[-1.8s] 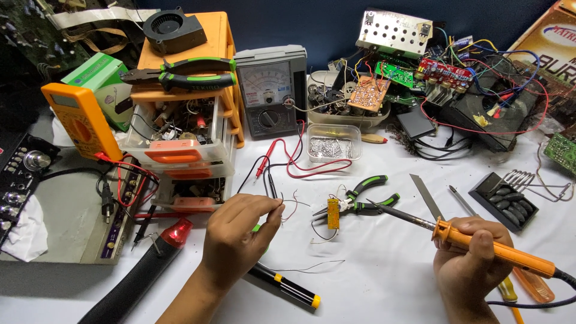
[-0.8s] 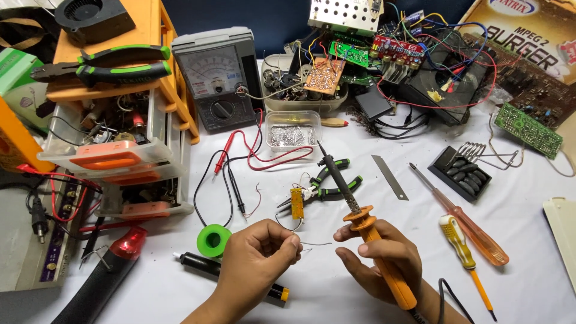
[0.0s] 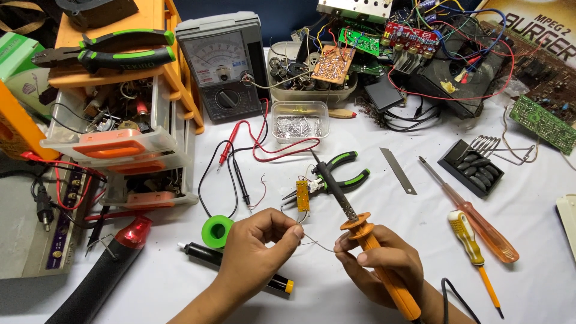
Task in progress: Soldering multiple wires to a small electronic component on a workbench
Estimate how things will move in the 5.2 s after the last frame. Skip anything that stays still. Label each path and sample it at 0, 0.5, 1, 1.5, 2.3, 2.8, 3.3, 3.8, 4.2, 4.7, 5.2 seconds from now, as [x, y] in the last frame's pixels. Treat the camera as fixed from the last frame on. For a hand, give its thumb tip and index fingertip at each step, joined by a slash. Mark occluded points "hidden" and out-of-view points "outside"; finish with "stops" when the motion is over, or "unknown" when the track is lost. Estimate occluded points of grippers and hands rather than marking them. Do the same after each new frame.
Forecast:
orange-handled soldering iron: [361, 229] [364, 225] [361, 229] [396, 211] [397, 213] [396, 215] [400, 211] [393, 198] [381, 209] [374, 211] [371, 210]
short thin wire: [314, 241] [314, 263] [319, 279] [298, 238] [300, 238] [306, 240] stops
left hand: [300, 230]/[295, 236] [310, 229]/[327, 245] [327, 270]/[326, 279] [295, 226]/[295, 228] [295, 221]/[289, 226] [299, 223]/[294, 230] stops
right hand: [343, 257]/[368, 259] [345, 258]/[371, 258] [341, 262]/[365, 263] [393, 244]/[398, 240] [407, 248]/[419, 224] [427, 243]/[419, 218] [434, 219]/[426, 211] [417, 194]/[418, 197] [403, 208]/[403, 204] [393, 209]/[393, 207] [389, 208]/[390, 207]

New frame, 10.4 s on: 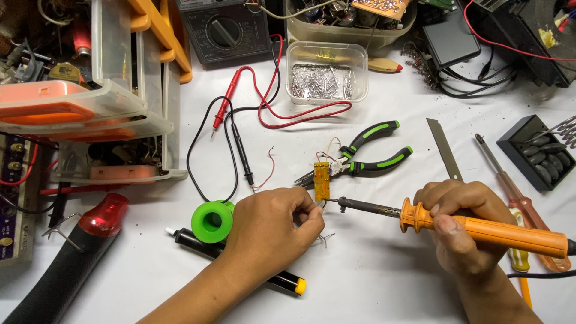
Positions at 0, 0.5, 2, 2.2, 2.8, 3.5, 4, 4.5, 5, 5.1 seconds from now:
orange-handled soldering iron: [412, 216] [431, 216] [448, 224] [443, 227] [443, 227] [522, 234] outside outside outside outside
short thin wire: [323, 238] [323, 238] [323, 237] [324, 238] [318, 234] [330, 231] [316, 250] [281, 223] stops
left hand: [316, 213]/[308, 221] [315, 213]/[309, 221] [315, 214]/[309, 221] [315, 214]/[309, 221] [314, 213]/[310, 219] [322, 226]/[314, 231] [301, 249]/[296, 257] [260, 215]/[254, 222] stops
right hand: [442, 219]/[440, 215] [461, 220]/[461, 214] [466, 224]/[465, 218] [460, 224]/[457, 219] [456, 223]/[454, 216] [516, 205]/[510, 203] outside outside outside outside

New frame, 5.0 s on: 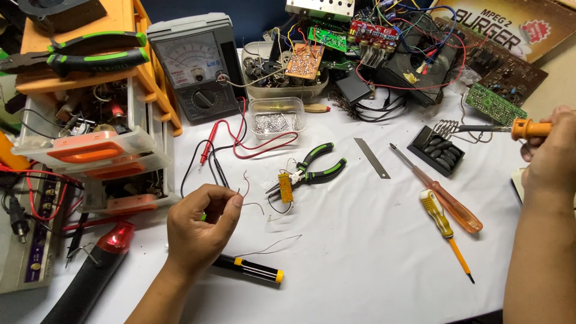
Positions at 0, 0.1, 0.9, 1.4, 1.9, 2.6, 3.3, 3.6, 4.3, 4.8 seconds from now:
orange-handled soldering iron: [523, 130] [512, 130] [489, 136] stops
short thin wire: [250, 203] [251, 204] [254, 206] [261, 228] [273, 224] [273, 224] [276, 224] [281, 226] stops
left hand: [239, 199]/[236, 205] [238, 198]/[235, 206] [246, 203]/[245, 206] [258, 217]/[255, 222] [268, 222]/[262, 230] [269, 228]/[258, 237] [271, 224]/[261, 232] [277, 228]/[271, 232] [276, 228]/[278, 230] [276, 228]/[273, 231]
right hand: [557, 117]/[546, 126] [549, 113]/[544, 124] [531, 186]/[531, 194] [286, 213]/[280, 209] [279, 217]/[281, 219] [294, 210]/[302, 211] [281, 220]/[282, 220] [283, 221]/[287, 223] [287, 221]/[291, 221] [290, 219]/[290, 221]

